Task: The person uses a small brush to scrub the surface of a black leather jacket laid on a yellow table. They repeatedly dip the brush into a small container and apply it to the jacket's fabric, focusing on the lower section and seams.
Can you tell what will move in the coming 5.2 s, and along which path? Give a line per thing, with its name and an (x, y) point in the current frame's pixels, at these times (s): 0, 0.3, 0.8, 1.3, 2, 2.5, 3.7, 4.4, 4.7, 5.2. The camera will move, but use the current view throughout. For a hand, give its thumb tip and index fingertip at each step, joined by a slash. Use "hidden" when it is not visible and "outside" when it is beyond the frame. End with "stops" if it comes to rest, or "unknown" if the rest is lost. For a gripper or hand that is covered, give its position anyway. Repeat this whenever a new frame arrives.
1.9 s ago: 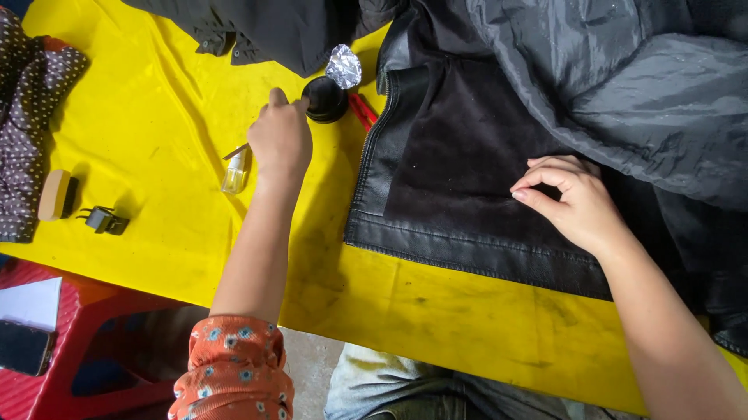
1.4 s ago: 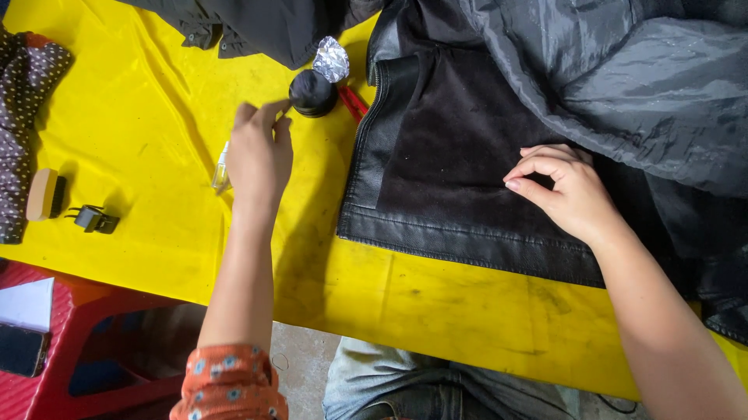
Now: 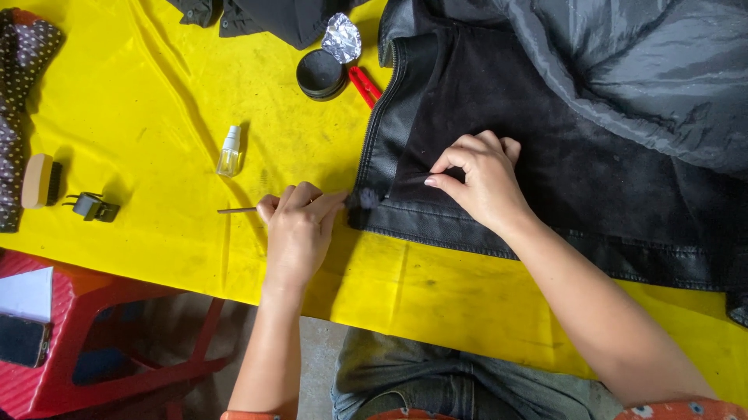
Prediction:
small brush with thin wooden handle and dark cloth tip: (363, 198) (375, 202) (379, 216) (415, 203) (412, 211) (448, 212) (501, 236) (519, 245) (520, 241) (484, 222)
left hand: (340, 207)/(343, 205) (352, 206)/(355, 205) (349, 213)/(356, 211) (387, 204)/(394, 201) (388, 214)/(393, 212) (423, 214)/(429, 210) (471, 229)/(476, 228) (495, 235)/(494, 240) (493, 229)/(495, 235) (458, 221)/(458, 219)
right hand: (433, 179)/(437, 172) (432, 180)/(437, 171) (434, 179)/(439, 172) (435, 182)/(441, 174) (434, 183)/(441, 173) (459, 175)/(462, 167) (503, 185)/(512, 177) stops

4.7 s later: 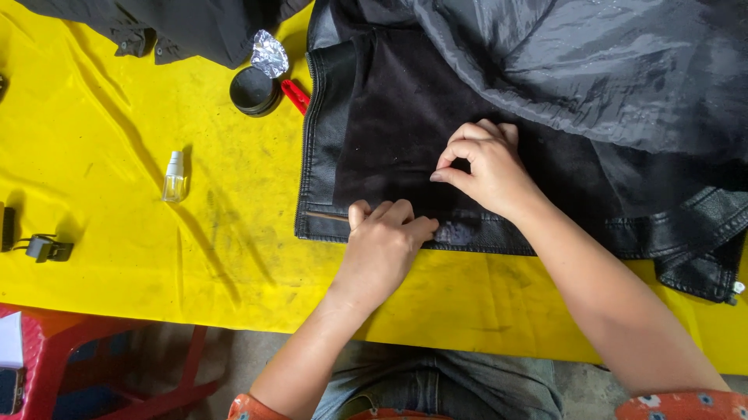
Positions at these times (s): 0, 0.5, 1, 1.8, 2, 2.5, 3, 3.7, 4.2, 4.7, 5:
small brush with thin wooden handle and dark cloth tip: (451, 233) (415, 219) (413, 208) (357, 226) (372, 232) (321, 231) (343, 229) (315, 220) (324, 223) (406, 234) (370, 222)
left hand: (423, 225)/(428, 230) (390, 220)/(391, 219) (389, 215)/(390, 208) (328, 233)/(335, 231) (341, 246)/(350, 241) (296, 273)/(313, 248) (317, 275)/(330, 249) (296, 262)/(306, 240) (306, 265)/(316, 243) (368, 271)/(384, 242) (347, 263)/(359, 238)

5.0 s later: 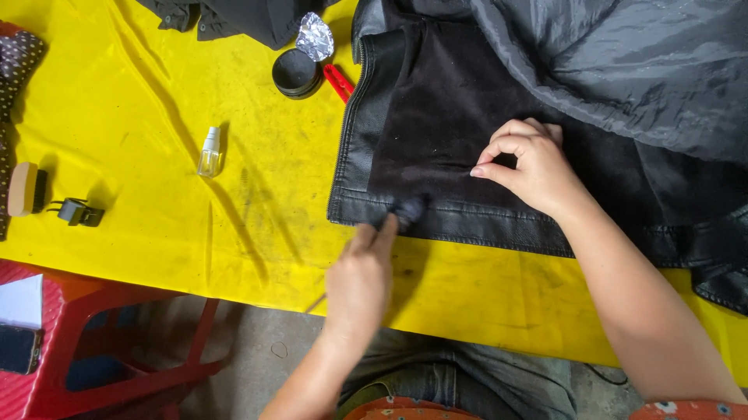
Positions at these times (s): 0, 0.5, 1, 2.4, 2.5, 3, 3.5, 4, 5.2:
small brush with thin wooden handle and dark cloth tip: (406, 210) (375, 203) (391, 202) (420, 204) (450, 211) (347, 201) (473, 216) (348, 201) (316, 188)
left hand: (380, 248)/(393, 225) (354, 247)/(365, 218) (364, 247)/(379, 217) (393, 250)/(406, 218) (422, 257)/(440, 226) (324, 237)/(339, 213) (431, 245)/(453, 224) (315, 229)/(335, 212) (286, 217)/(293, 198)

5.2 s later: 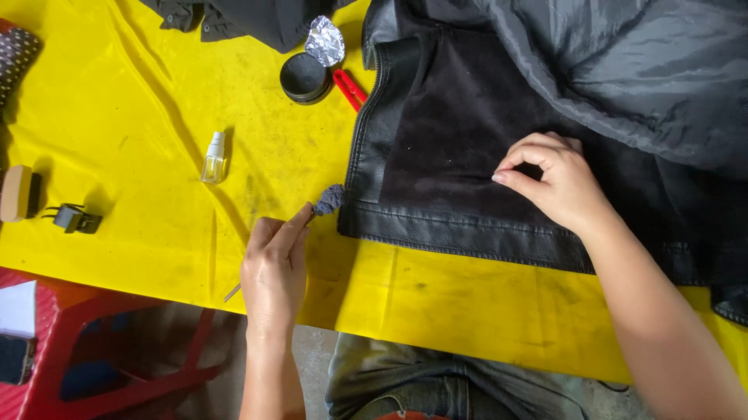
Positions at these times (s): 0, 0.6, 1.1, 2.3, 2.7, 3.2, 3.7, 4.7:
small brush with thin wooden handle and dark cloth tip: (328, 199) (443, 217) (475, 222) (487, 228) (354, 214) (377, 223) (357, 217) (393, 221)
left hand: (298, 230)/(305, 210) (396, 227)/(425, 205) (417, 221)/(456, 217) (435, 221)/(464, 227) (319, 241)/(333, 218) (343, 269)/(357, 234) (334, 272)/(343, 232) (365, 273)/(378, 231)

